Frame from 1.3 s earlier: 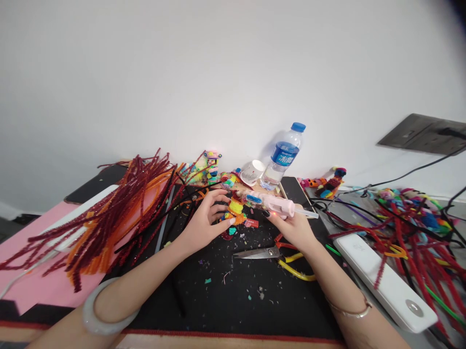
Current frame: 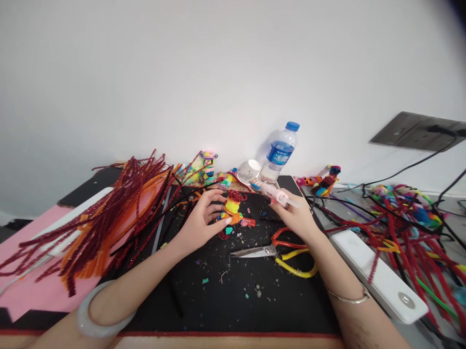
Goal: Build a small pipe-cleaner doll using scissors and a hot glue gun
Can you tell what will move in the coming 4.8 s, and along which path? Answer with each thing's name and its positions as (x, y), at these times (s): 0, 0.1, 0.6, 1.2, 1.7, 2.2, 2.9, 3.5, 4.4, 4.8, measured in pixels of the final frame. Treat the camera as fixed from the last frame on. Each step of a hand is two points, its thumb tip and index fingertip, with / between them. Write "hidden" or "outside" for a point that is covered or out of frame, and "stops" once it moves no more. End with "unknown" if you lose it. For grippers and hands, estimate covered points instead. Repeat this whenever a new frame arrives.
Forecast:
pink hot glue gun: (272, 193) (268, 196) (264, 202) stops
tiny black pipe-cleaner piece: hidden hidden hidden hidden hidden hidden (258, 202) (240, 189) (236, 189) (237, 187)
right hand: (272, 202)/(269, 197) (271, 205)/(268, 195) (278, 211)/(268, 193) (253, 215)/(252, 216) (254, 210)/(253, 213) (255, 213)/(253, 213) (263, 201)/(260, 202) (248, 186)/(241, 191) (242, 188)/(237, 192) (246, 186)/(241, 190)

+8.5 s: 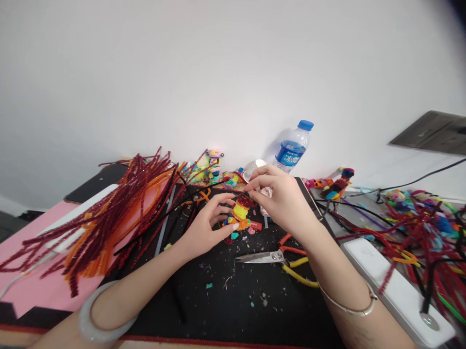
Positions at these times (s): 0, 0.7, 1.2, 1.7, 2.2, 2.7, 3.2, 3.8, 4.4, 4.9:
tiny black pipe-cleaner piece: (245, 192) (243, 195) (247, 192) (244, 195) (243, 196) (243, 196) (243, 196) (242, 198) (260, 181) (270, 178)
left hand: (236, 224)/(234, 200) (237, 224)/(236, 200) (237, 224)/(236, 199) (237, 225)/(236, 199) (237, 225)/(239, 199) (238, 225)/(239, 200) (237, 225)/(239, 199) (237, 225)/(239, 200) (236, 222)/(234, 196) (233, 215)/(229, 192)
right hand: (253, 190)/(245, 193) (251, 193)/(243, 196) (255, 191)/(249, 194) (252, 192)/(246, 195) (253, 194)/(245, 198) (252, 195)/(246, 198) (253, 194)/(246, 198) (251, 195)/(246, 198) (269, 177)/(268, 176) (274, 183)/(278, 196)

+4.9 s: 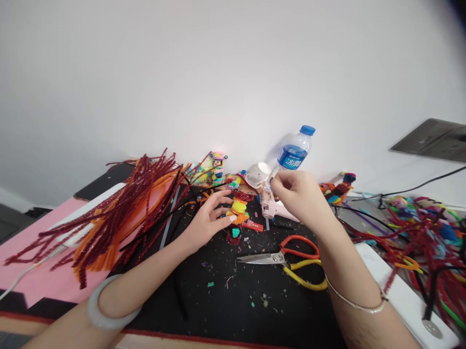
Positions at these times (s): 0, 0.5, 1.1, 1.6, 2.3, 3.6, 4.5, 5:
yellow, orange and red pipe-cleaner doll: (238, 208) (239, 221) (241, 222) (241, 224) (225, 205) (224, 205) (224, 195) (220, 186)
tiny black pipe-cleaner piece: (272, 180) (272, 177) (282, 177) hidden hidden hidden hidden hidden
left hand: (235, 216)/(231, 194) (236, 221)/(228, 210) (223, 206)/(223, 200) (242, 245)/(234, 223) (225, 214)/(218, 206) (226, 212)/(222, 201) (223, 204)/(215, 192) (221, 198)/(211, 186)
right hand: (275, 185)/(280, 198) (278, 181)/(273, 188) (287, 182)/(290, 191) (284, 193)/(291, 205) (261, 212)/(257, 212) (257, 228)/(251, 234) (288, 205)/(277, 210) (268, 216)/(273, 220)

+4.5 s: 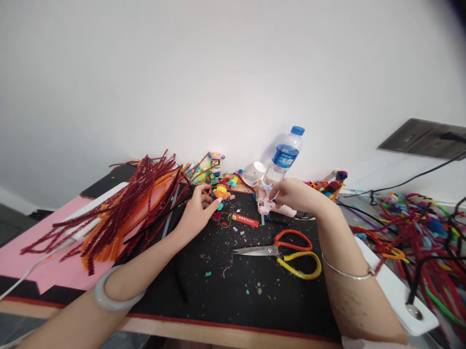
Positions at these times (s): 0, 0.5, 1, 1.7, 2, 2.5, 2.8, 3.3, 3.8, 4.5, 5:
yellow, orange and red pipe-cleaner doll: (221, 192) (217, 183) (215, 183) (214, 182) (215, 182) (218, 185) (224, 189) (238, 204) stops
left hand: (220, 200)/(213, 189) (218, 194)/(208, 183) (216, 193)/(207, 183) (214, 192)/(207, 183) (214, 192)/(207, 183) (218, 195)/(210, 184) (226, 205)/(216, 186) (233, 223)/(229, 197) stops
right hand: (281, 200)/(271, 205) (262, 210)/(266, 214) (258, 206)/(245, 208) (251, 234)/(246, 238) (251, 233)/(246, 237) (256, 216)/(250, 221) (259, 188)/(252, 190) (253, 188)/(248, 189) (251, 190)/(248, 191) (255, 191)/(252, 193) (256, 190)/(253, 191)

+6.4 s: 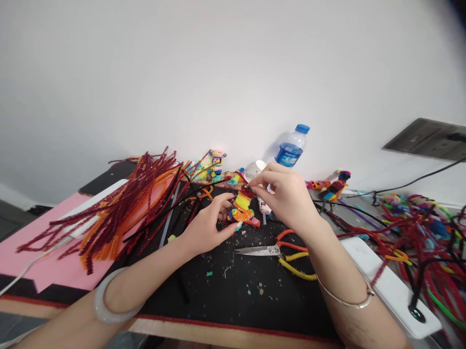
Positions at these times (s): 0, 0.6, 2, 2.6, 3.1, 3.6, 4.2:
tiny black pipe-cleaner piece: (248, 188) (248, 189) (259, 195) stops
right hand: (256, 185)/(251, 189) (256, 187)/(251, 190) (262, 194)/(250, 194) (261, 194)/(252, 196) (264, 194)/(249, 193) (261, 194)/(252, 198) (261, 192)/(251, 197)

